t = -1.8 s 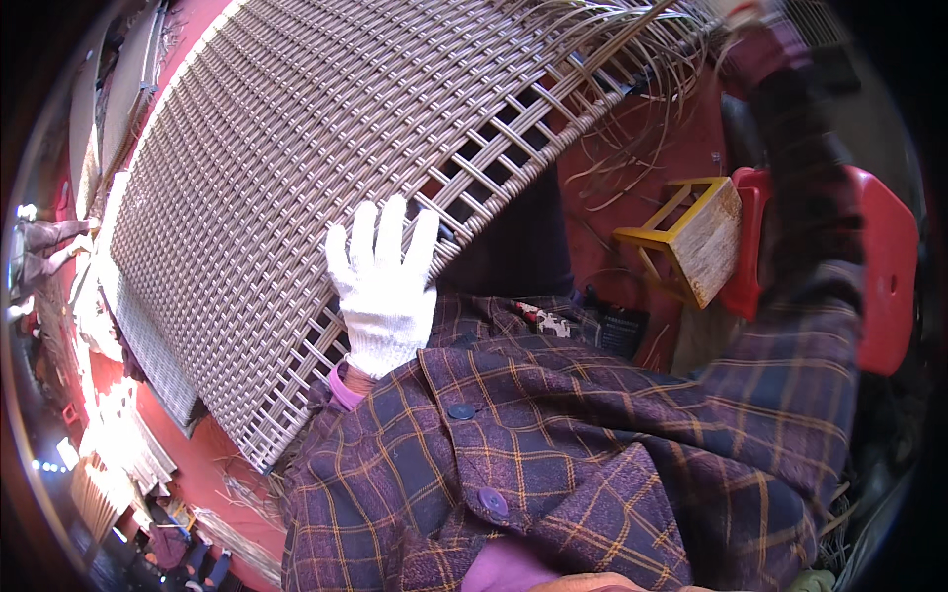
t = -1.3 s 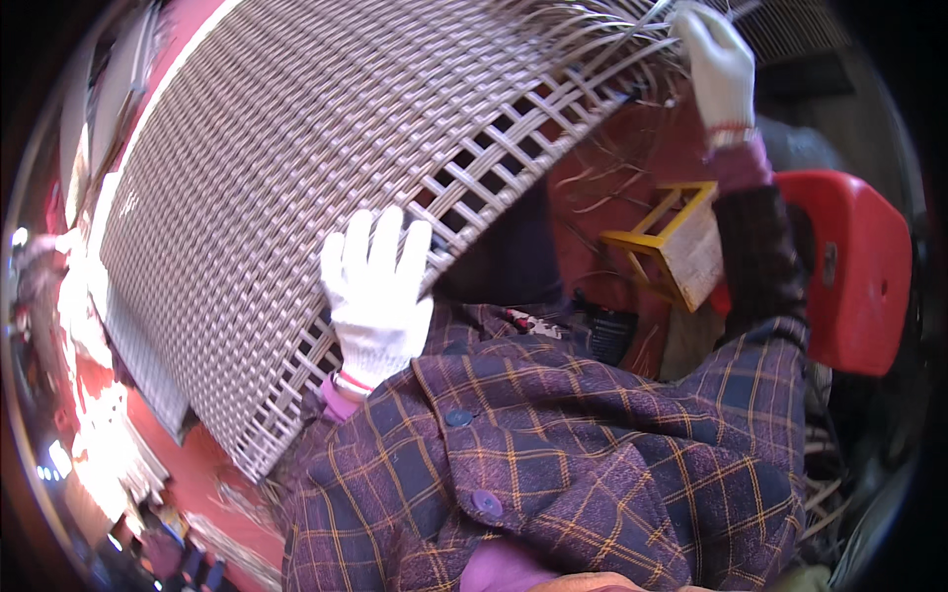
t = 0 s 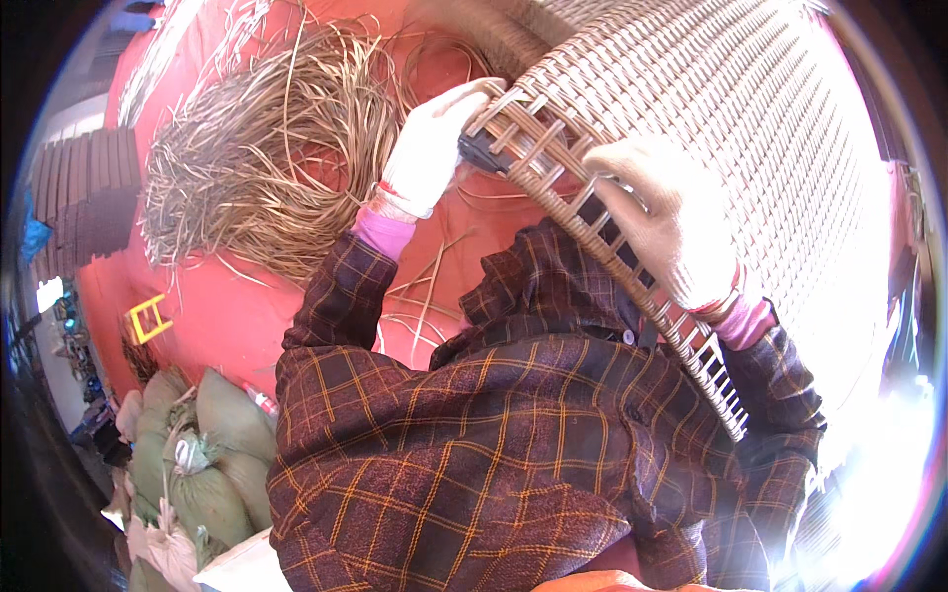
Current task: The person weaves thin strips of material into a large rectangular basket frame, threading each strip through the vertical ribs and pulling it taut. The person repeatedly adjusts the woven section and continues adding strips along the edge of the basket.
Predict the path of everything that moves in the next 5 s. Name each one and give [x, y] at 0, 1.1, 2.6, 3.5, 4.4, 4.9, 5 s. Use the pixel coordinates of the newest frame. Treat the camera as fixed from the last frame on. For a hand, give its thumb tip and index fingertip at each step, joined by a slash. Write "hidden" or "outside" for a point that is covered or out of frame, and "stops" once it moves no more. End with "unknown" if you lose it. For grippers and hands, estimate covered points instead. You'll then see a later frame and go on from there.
large woven wicker basket frame: [726, 163] [696, 143] [697, 147] [709, 215] [725, 238] [739, 247] [734, 248]
thin brown weaving strips: [551, 148] [567, 173] [568, 187] [583, 210] [586, 214] stops
left hand: [482, 112]/[498, 90] [529, 116]/[535, 111] [519, 170]/[542, 156] [506, 139]/[515, 124] [526, 182]/[544, 166] [518, 166]/[556, 153] [511, 160]/[541, 148]
right hand: [605, 183]/[594, 160] [614, 219]/[608, 195] [619, 255]/[612, 220] [672, 329]/[672, 302] [665, 313]/[677, 311] [681, 296]/[684, 279] [684, 302]/[687, 283]

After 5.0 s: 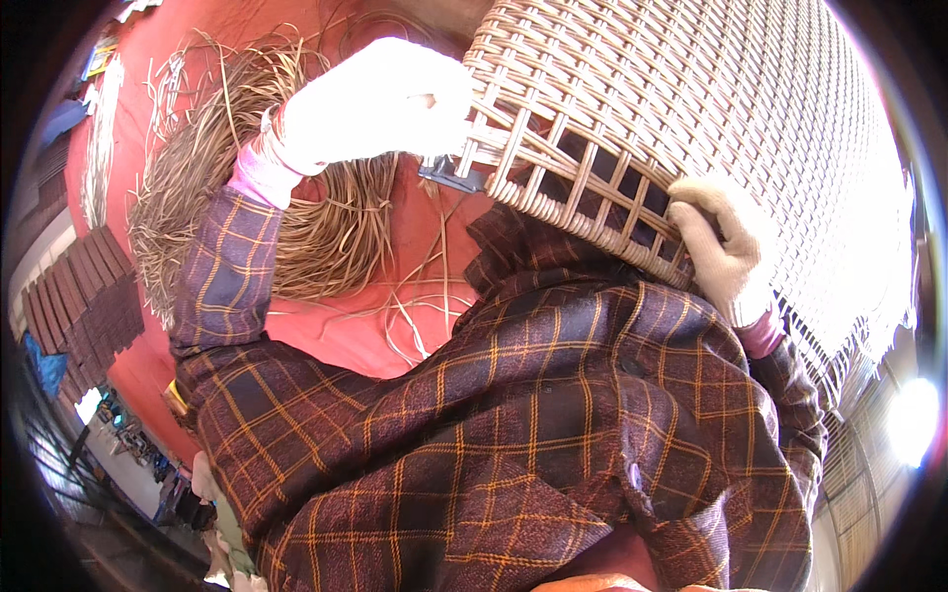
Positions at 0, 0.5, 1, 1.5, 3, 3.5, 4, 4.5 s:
large woven wicker basket frame: [711, 141] [705, 126] [687, 111] [674, 103] [677, 111] [674, 105] [674, 105] [649, 83]
thin brown weaving strips: [541, 154] [537, 153] [499, 144] [491, 144] [479, 136] [479, 134] [481, 133] [465, 130]
left hand: [434, 124]/[466, 97] [460, 160]/[457, 149] [421, 107]/[442, 76] [432, 106]/[443, 87] [441, 88]/[471, 109] [433, 87]/[460, 105] [430, 137]/[437, 121] [416, 135]/[434, 107]
right hand: [674, 210]/[672, 189] [606, 196]/[598, 170] [583, 175]/[585, 164] [564, 176]/[586, 180] [538, 197]/[550, 193] [546, 182]/[557, 187] [555, 171]/[559, 178] [526, 171]/[531, 156]

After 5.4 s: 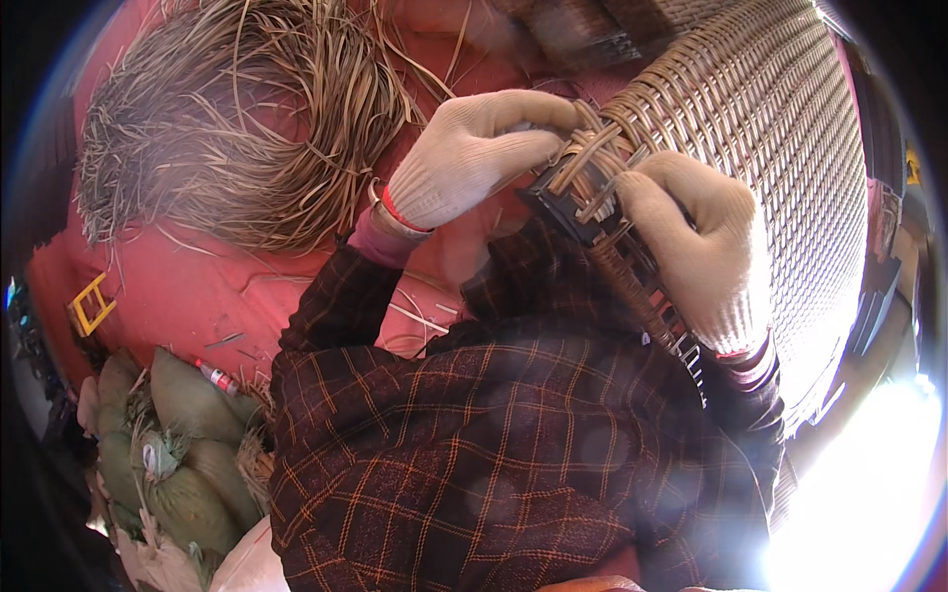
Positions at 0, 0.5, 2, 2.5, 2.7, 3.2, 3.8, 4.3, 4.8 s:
large woven wicker basket frame: [755, 155] [771, 172] [758, 205] [788, 201] [792, 199] [784, 216] [777, 214] [781, 219] [758, 235]
thin brown weaving strips: [595, 151] [594, 148] [580, 156] [592, 143] [587, 148] [598, 168] [586, 172] [597, 174] [611, 180]
left hand: [546, 141]/[570, 119] [553, 145]/[570, 139] [577, 102]/[592, 93] [564, 95]/[582, 78] [550, 100]/[572, 84] [567, 87]/[576, 71] [548, 95]/[551, 73] [553, 96]/[555, 73] [566, 122]/[558, 123]
right hand: [631, 183]/[620, 199] [615, 195]/[618, 172] [578, 296]/[584, 271] [645, 127]/[628, 97] [623, 122]/[602, 98] [607, 118]/[594, 109] [588, 105]/[567, 103] [604, 85]/[597, 80] [665, 271]/[660, 249]

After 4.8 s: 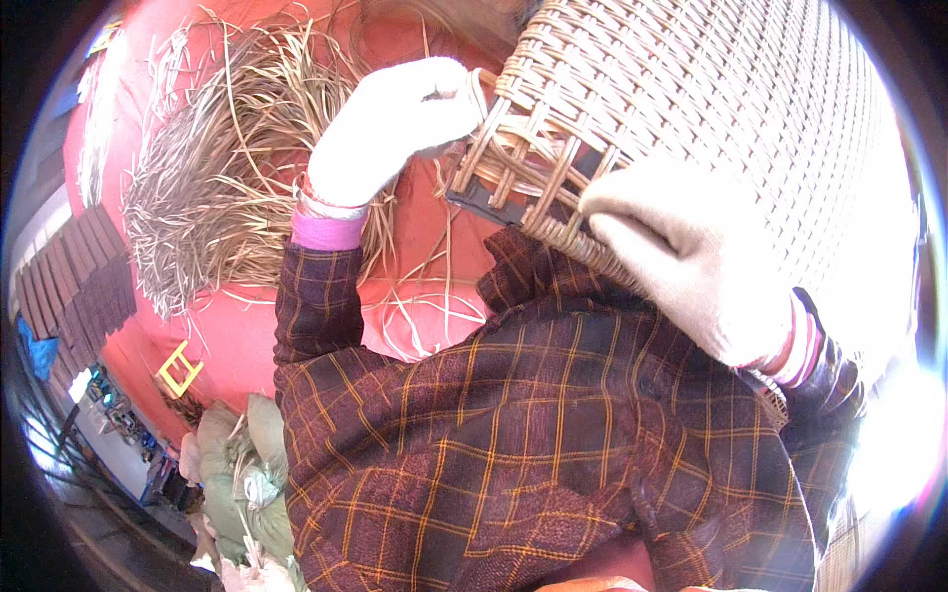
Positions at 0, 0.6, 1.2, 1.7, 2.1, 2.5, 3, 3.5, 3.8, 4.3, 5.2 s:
large woven wicker basket frame: [726, 141] [739, 145] [740, 140] [743, 141] [744, 158] [726, 157] [724, 162] [728, 175] [747, 204] [747, 208] [706, 162]
thin brown weaving strips: [524, 148] [504, 138] [509, 126] [514, 127] [568, 151] [571, 159] [566, 147] [629, 185] [641, 204] [679, 238] [652, 218]
left hand: [469, 112]/[471, 113] [473, 110]/[477, 110] [466, 115]/[477, 110] [469, 119]/[473, 106] [496, 125]/[500, 101] [512, 143]/[529, 120] [501, 146]/[509, 127] [539, 158]/[567, 143] [546, 182]/[571, 167] [594, 210]/[607, 196] [590, 203]/[609, 192]
right hand: [611, 222]/[597, 200] [550, 180]/[541, 166] [543, 161]/[549, 162] [553, 113]/[569, 118] [607, 122]/[604, 113] [614, 203]/[609, 173] [605, 166]/[610, 159] [694, 157]/[679, 119] [669, 277]/[678, 241] [712, 284]/[727, 262] [697, 246]/[703, 252]

